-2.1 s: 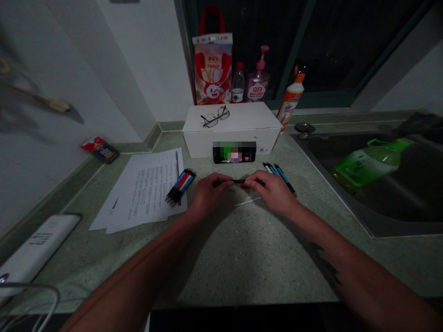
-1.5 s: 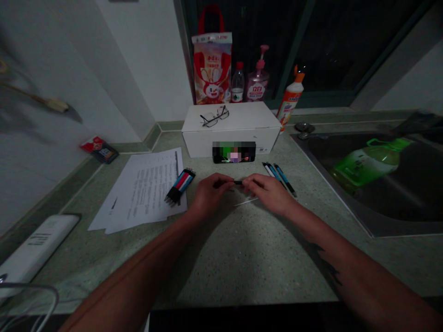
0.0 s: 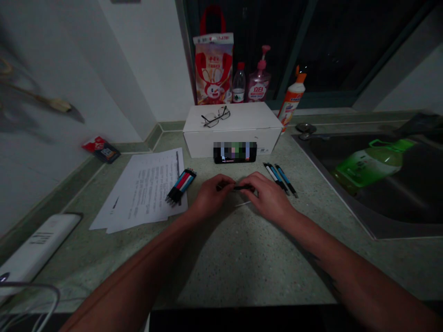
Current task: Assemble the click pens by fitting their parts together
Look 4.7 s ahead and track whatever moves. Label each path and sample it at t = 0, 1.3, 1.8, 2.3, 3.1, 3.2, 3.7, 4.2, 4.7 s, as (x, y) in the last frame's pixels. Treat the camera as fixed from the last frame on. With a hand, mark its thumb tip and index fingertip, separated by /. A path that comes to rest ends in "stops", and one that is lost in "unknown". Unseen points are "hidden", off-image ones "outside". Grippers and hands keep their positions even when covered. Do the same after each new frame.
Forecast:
black pen grip section: (242, 187) (244, 184) (245, 185) (240, 185) (243, 184) (242, 184) (244, 185) (243, 187) (250, 221)
left hand: (232, 186)/(234, 187) (234, 186)/(235, 185) (234, 186)/(235, 185) (234, 186)/(235, 185) (233, 184)/(235, 184) (233, 184)/(235, 184) (233, 185)/(235, 184) (235, 188)/(237, 188) (235, 197)/(237, 196)
right hand: (243, 189)/(239, 189) (243, 188)/(242, 186) (241, 190)/(241, 182) (244, 184)/(242, 190) (242, 188)/(240, 180) (243, 186)/(241, 186) (242, 188)/(241, 181) (247, 180)/(243, 189) (248, 202)/(247, 204)

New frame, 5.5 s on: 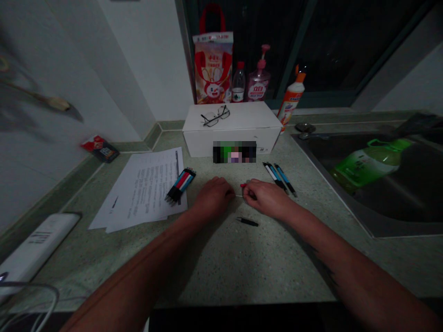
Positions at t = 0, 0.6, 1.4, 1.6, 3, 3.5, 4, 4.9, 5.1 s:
red click pen barrel: (243, 186) (243, 186) (246, 187) (245, 186) (255, 172) (251, 180) hidden hidden hidden
black pen grip section: (248, 221) (248, 221) (248, 221) (248, 221) (248, 221) (248, 221) (248, 221) (237, 190) (218, 172)
thin white ink refill: (240, 196) (245, 198) (242, 196) (241, 195) (243, 191) (239, 180) (235, 181) (245, 170) (247, 170)
left hand: (231, 194)/(231, 196) (233, 192)/(235, 193) (233, 189)/(235, 193) (230, 185)/(234, 188) (228, 189)/(229, 191) (223, 182)/(225, 186) (230, 184)/(230, 181) (238, 194)/(240, 193) (219, 174)/(222, 173)
right hand: (247, 195)/(248, 199) (249, 188)/(247, 189) (248, 187)/(247, 188) (245, 187)/(244, 188) (254, 175)/(249, 174) (250, 180)/(244, 180) (251, 185)/(236, 180) (261, 175)/(250, 172) (262, 175)/(250, 171)

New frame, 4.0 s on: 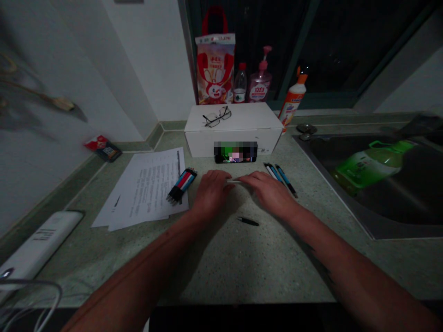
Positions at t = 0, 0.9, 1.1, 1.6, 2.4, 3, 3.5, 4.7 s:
black pen grip section: (249, 221) (238, 191) (219, 172) (222, 176) (228, 184) (230, 184) stops
thin white ink refill: (235, 182) (246, 170) (247, 170) (241, 176) hidden hidden hidden hidden
left hand: (231, 184)/(230, 181) (239, 194)/(240, 193) (220, 175)/(223, 173) (224, 178)/(228, 177) (233, 184)/(233, 186) (236, 189)/(236, 182) (230, 182)/(231, 183) (229, 186)/(231, 185)
right hand: (252, 185)/(237, 181) (262, 176)/(250, 172) (262, 175)/(251, 171) (259, 179)/(245, 176) (245, 187)/(239, 186) (246, 186)/(237, 182) stops

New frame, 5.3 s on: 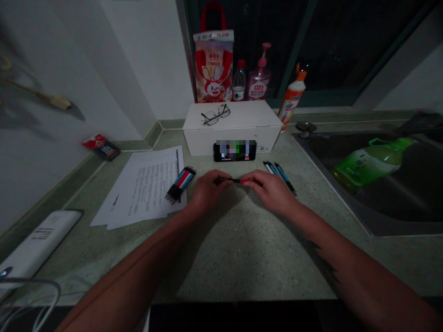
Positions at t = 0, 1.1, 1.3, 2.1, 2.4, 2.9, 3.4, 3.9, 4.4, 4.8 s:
red click pen barrel: (244, 182) (251, 176) (251, 176) (289, 160) (288, 163) (288, 169) (287, 176) stops
black pen grip section: (233, 180) (239, 190) (240, 190) hidden hidden hidden (294, 189) stops
left hand: (230, 182)/(230, 181) (240, 195)/(236, 193) (241, 196)/(237, 193) (235, 189)/(235, 185) (227, 183)/(228, 180) (202, 178)/(204, 175) (232, 189)/(234, 182) (229, 184)/(233, 188) (232, 185)/(229, 197) (232, 185)/(234, 186)
right hand: (244, 183)/(241, 184) (254, 167)/(252, 154) (254, 167)/(251, 154) (289, 166)/(287, 162) (283, 170)/(285, 166) (259, 175)/(255, 170) (241, 184)/(237, 185) (245, 184)/(239, 185) (240, 189)/(236, 188) (240, 188)/(237, 185)

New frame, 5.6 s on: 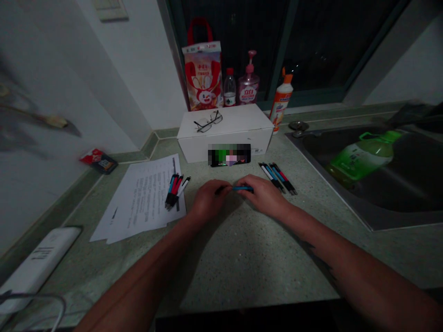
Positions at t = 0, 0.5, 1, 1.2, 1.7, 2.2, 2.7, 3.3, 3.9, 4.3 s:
blue click pen barrel: (243, 188) (246, 180) (244, 187) (246, 182) (238, 183) (239, 192) stops
black pen grip section: (221, 190) (216, 188) (213, 184) (213, 185) (214, 186) (217, 187) (219, 191) (227, 195) (234, 186) (234, 186)
thin white ink refill: hidden (231, 183) (225, 179) (225, 179) (227, 180) (236, 181) (239, 193) (239, 197) (239, 203) (239, 203)
left hand: (227, 189)/(230, 189) (221, 187)/(225, 187) (217, 183)/(220, 183) (217, 183)/(220, 183) (219, 184)/(222, 184) (222, 187)/(225, 180) (222, 189)/(225, 189) (233, 195)/(236, 182) (227, 186)/(229, 184) (226, 187)/(229, 186)
right hand: (240, 191)/(236, 189) (249, 180)/(242, 180) (250, 185)/(242, 186) (250, 182)/(244, 182) (241, 182)/(236, 176) (247, 180)/(243, 181) (252, 189)/(248, 193) (234, 200)/(232, 197) (239, 185)/(240, 196) (237, 187)/(237, 190)

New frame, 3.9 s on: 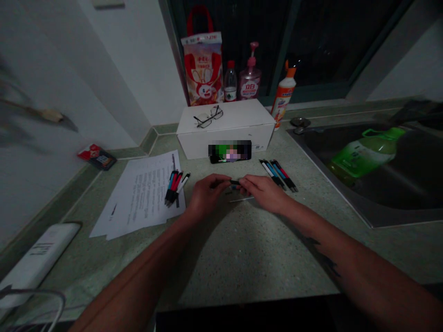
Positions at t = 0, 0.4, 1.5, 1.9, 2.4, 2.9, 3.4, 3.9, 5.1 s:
black pen grip section: (235, 183) (234, 183) (241, 191) (239, 199) (240, 184) (236, 184) (239, 183) (240, 184) (246, 200)
left hand: (227, 183)/(229, 181) (226, 184)/(229, 182) (217, 182)/(219, 182) (217, 185)/(220, 186) (231, 186)/(230, 186) (230, 187)/(231, 185) (228, 186)/(230, 183) (229, 185)/(231, 183) (225, 192)/(226, 194)
right hand: (240, 182)/(240, 193) (237, 184)/(238, 187) (237, 194)/(233, 192) (236, 203)/(231, 201) (239, 187)/(234, 184) (239, 185)/(236, 189) (238, 186)/(238, 183) (237, 187)/(235, 183) (248, 191)/(248, 195)

